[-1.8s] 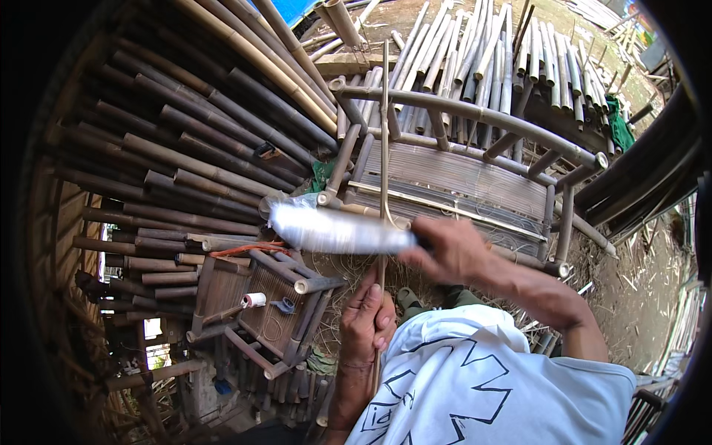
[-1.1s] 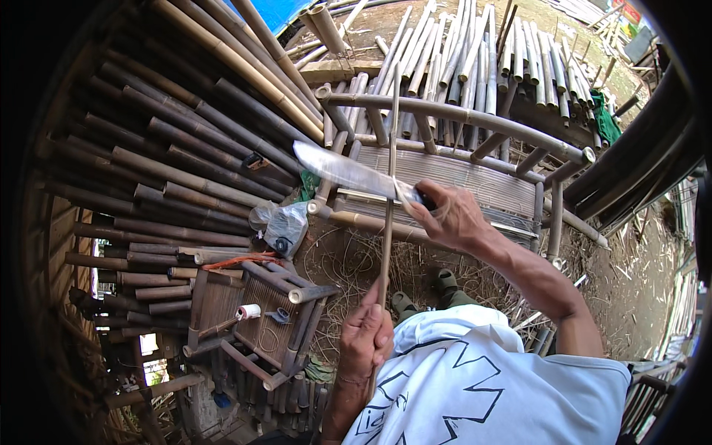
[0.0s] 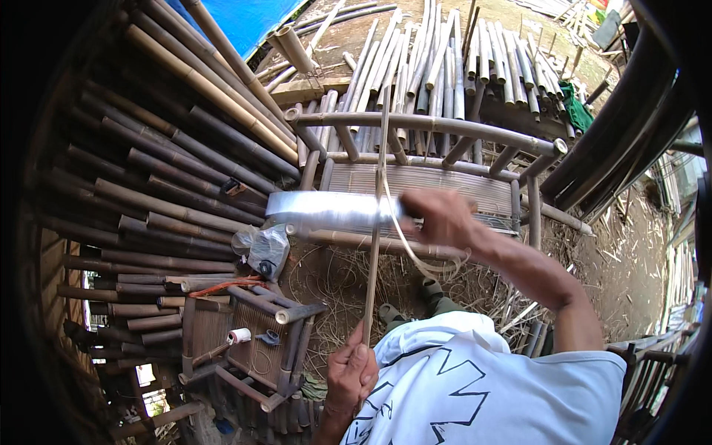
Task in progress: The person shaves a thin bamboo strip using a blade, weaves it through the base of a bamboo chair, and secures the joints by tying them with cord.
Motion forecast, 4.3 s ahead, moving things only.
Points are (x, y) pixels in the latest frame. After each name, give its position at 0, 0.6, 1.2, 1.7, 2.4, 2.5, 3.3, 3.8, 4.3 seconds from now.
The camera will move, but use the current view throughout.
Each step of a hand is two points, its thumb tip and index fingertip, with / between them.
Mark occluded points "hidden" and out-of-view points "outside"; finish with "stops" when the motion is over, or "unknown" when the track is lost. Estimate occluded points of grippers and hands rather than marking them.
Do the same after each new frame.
machete with wooden handle: (362, 209) (428, 100) (378, 208) (332, 251) (354, 195) (347, 215) (374, 169) (440, 104) (342, 259)
thin brown bamboo strip: (375, 247) (422, 229) (365, 235) (341, 274) (360, 265) (357, 263) (367, 269) (356, 261) (346, 273)
left hand: (362, 347)/(369, 319) (402, 347)/(405, 320) (350, 305)/(372, 278) (327, 327)/(345, 302) (338, 346)/(353, 321) (339, 354)/(353, 328) (345, 369)/(359, 343) (340, 366)/(356, 345) (344, 326)/(350, 303)
right hand: (396, 210)/(411, 199) (444, 134)/(454, 132) (409, 233)/(420, 223) (358, 271)/(376, 257) (378, 226)/(397, 219) (374, 239)/(395, 223) (397, 200)/(407, 200) (441, 123)/(442, 138) (362, 277)/(382, 253)

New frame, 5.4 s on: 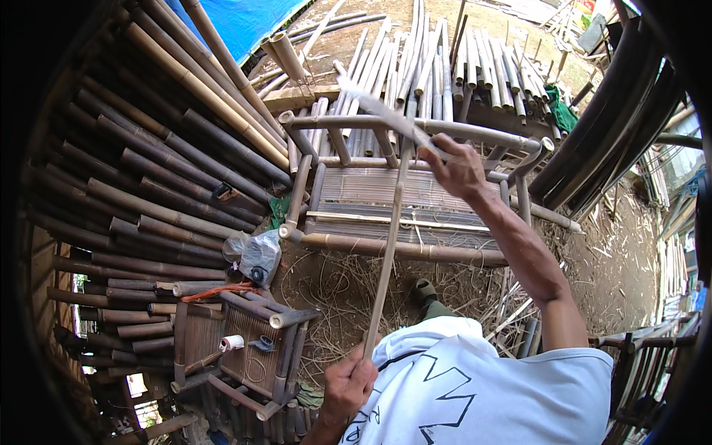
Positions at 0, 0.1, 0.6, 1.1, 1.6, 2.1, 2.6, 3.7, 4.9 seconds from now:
machete with wooden handle: (403, 125) (437, 107) (414, 112) (340, 258) (353, 230) (371, 187) (391, 156) (354, 226) (371, 186)
thin brown bamboo strip: (390, 247) (395, 245) (380, 255) (346, 230) (359, 230) (374, 245) (390, 242) (365, 253) (378, 249)
left hand: (368, 361)/(375, 340) (367, 374)/(373, 353) (350, 353)/(380, 352) (342, 302)/(352, 280) (354, 313)/(358, 285) (363, 337)/(367, 308) (367, 362)/(371, 335) (358, 318)/(364, 293) (365, 346)/(373, 322)
right hand: (422, 151)/(429, 147) (441, 124)/(449, 136) (391, 132)/(396, 144) (367, 281)/(382, 254) (372, 263)/(390, 242) (388, 222)/(405, 214) (406, 193)/(414, 187) (380, 250)/(393, 235) (399, 207)/(410, 195)

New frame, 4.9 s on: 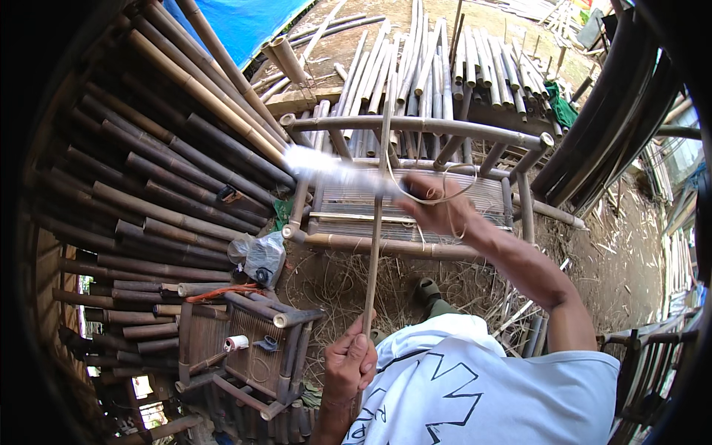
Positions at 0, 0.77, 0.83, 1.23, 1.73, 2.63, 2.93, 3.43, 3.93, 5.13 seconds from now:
machete with wooden handle: (367, 181) (335, 308) (335, 311) (353, 201) (344, 237) (419, 105) (386, 136) (357, 276) (358, 279) (366, 176)
thin brown bamboo strip: (375, 243) (344, 244) (347, 244) (363, 251) (361, 261) (386, 256) (365, 278) (341, 291) (339, 291) (350, 299)
left hand: (362, 338)/(371, 315) (333, 302)/(349, 277) (334, 301)/(349, 277) (348, 326)/(360, 299) (349, 336)/(359, 309) (353, 359)/(378, 342) (354, 327)/(377, 305) (349, 304)/(348, 276) (348, 293)/(351, 287) (353, 303)/(355, 284)
right hand: (394, 201)/(405, 190) (368, 297)/(377, 268) (364, 304)/(374, 273) (373, 229)/(391, 220) (375, 247)/(391, 228) (417, 117)/(404, 141) (366, 158)/(372, 173) (389, 290)/(405, 267) (388, 294)/(402, 263) (400, 209)/(414, 201)

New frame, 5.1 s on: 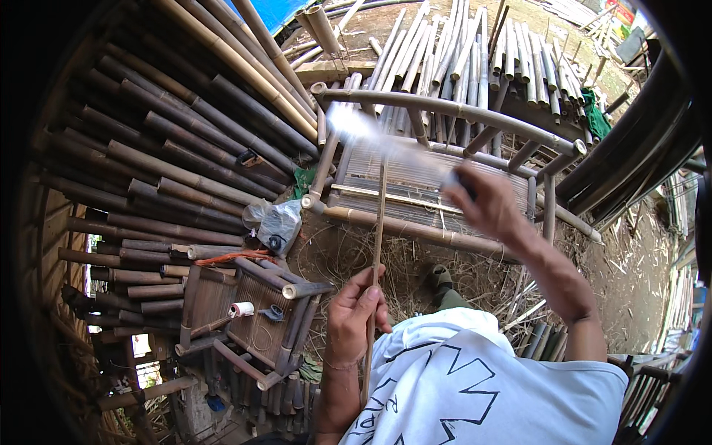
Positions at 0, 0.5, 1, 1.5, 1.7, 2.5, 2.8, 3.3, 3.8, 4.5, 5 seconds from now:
machete with wooden handle: (409, 156) (449, 124) (502, 210) (588, 219) (590, 220) (542, 196) (530, 196) (501, 176) (474, 160) stops
thin brown bamboo strip: (374, 284) (404, 283) (319, 206) (447, 187) (463, 191) (447, 193) (460, 192) (491, 174) (491, 177) (484, 201) (482, 210)
left hand: (377, 289)/(380, 267) (399, 302)/(402, 275) (89, 190)/(107, 169) (353, 168)/(353, 170) (392, 175)/(392, 181) (378, 184)/(373, 191) (390, 181)/(378, 180) (468, 170)/(460, 172) (468, 169)/(461, 172) (465, 194)/(454, 194) (462, 198)/(451, 198)
right hand: (439, 195)/(452, 188) (459, 154)/(465, 163) (495, 209)/(491, 219) (581, 211)/(577, 216) (585, 212)/(583, 218) (539, 192)/(537, 198) (525, 194)/(524, 200) (508, 227)/(512, 226) (449, 192)/(448, 176) (514, 229)/(528, 225) (501, 209)/(513, 209)

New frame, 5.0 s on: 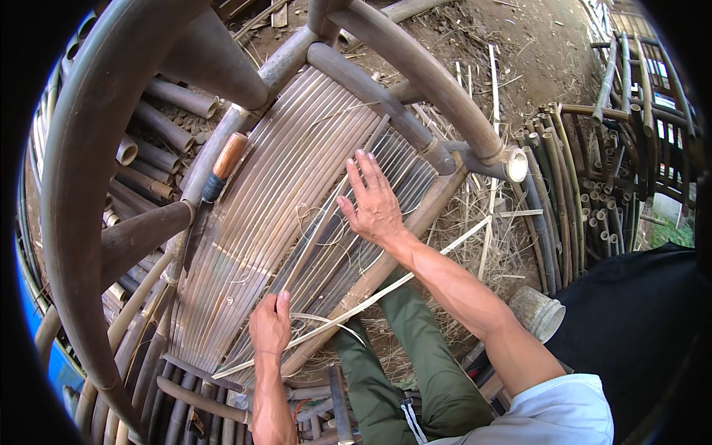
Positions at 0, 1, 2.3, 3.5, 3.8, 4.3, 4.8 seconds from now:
machete with wooden handle: (204, 211) (204, 211) (204, 211) (215, 187) (215, 194) (174, 370) (163, 357)
thin brown bamboo strip: (319, 230) (315, 245) (278, 280) hidden hidden hidden hidden
flat bamboo strip with one pale side: (384, 291) (384, 291) (384, 291) (351, 263) (363, 261) (358, 242) (354, 236)
left hand: (285, 292)/(278, 310) (292, 301)/(282, 314) (289, 292)/(266, 276) (261, 355)/(270, 355) (270, 358)/(279, 360) (268, 358)/(277, 358) (265, 362)/(274, 360)
right hand: (340, 197)/(352, 161) (341, 202)/(351, 165) (377, 334)/(366, 321) (246, 145)/(216, 140) (246, 152)/(223, 140) (189, 366)/(176, 346) (172, 357)/(165, 344)

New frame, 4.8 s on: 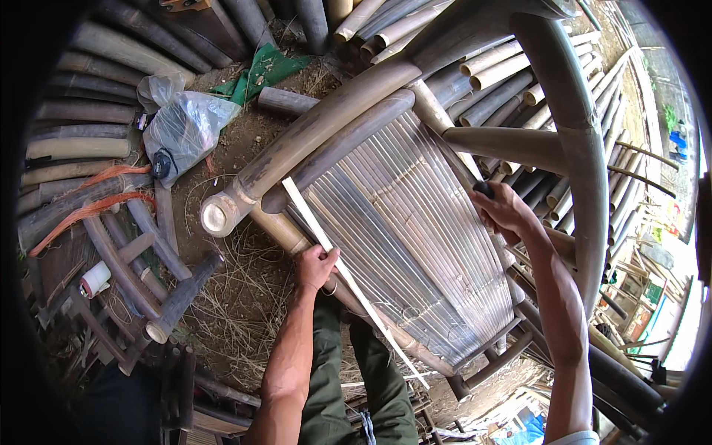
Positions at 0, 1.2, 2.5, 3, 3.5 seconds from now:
machete with wooden handle: (469, 172) (400, 256) stops
flat bamboo strip with one pale side: (347, 278) (368, 222) (456, 235) (452, 241) (473, 243)
left hand: (338, 250)/(333, 258) (427, 231)/(421, 235) (421, 179)/(425, 147) stops
right hand: (469, 197)/(483, 203) (440, 334)/(445, 316) (507, 248)/(505, 238) (499, 252)/(495, 246) (509, 250)/(509, 238)

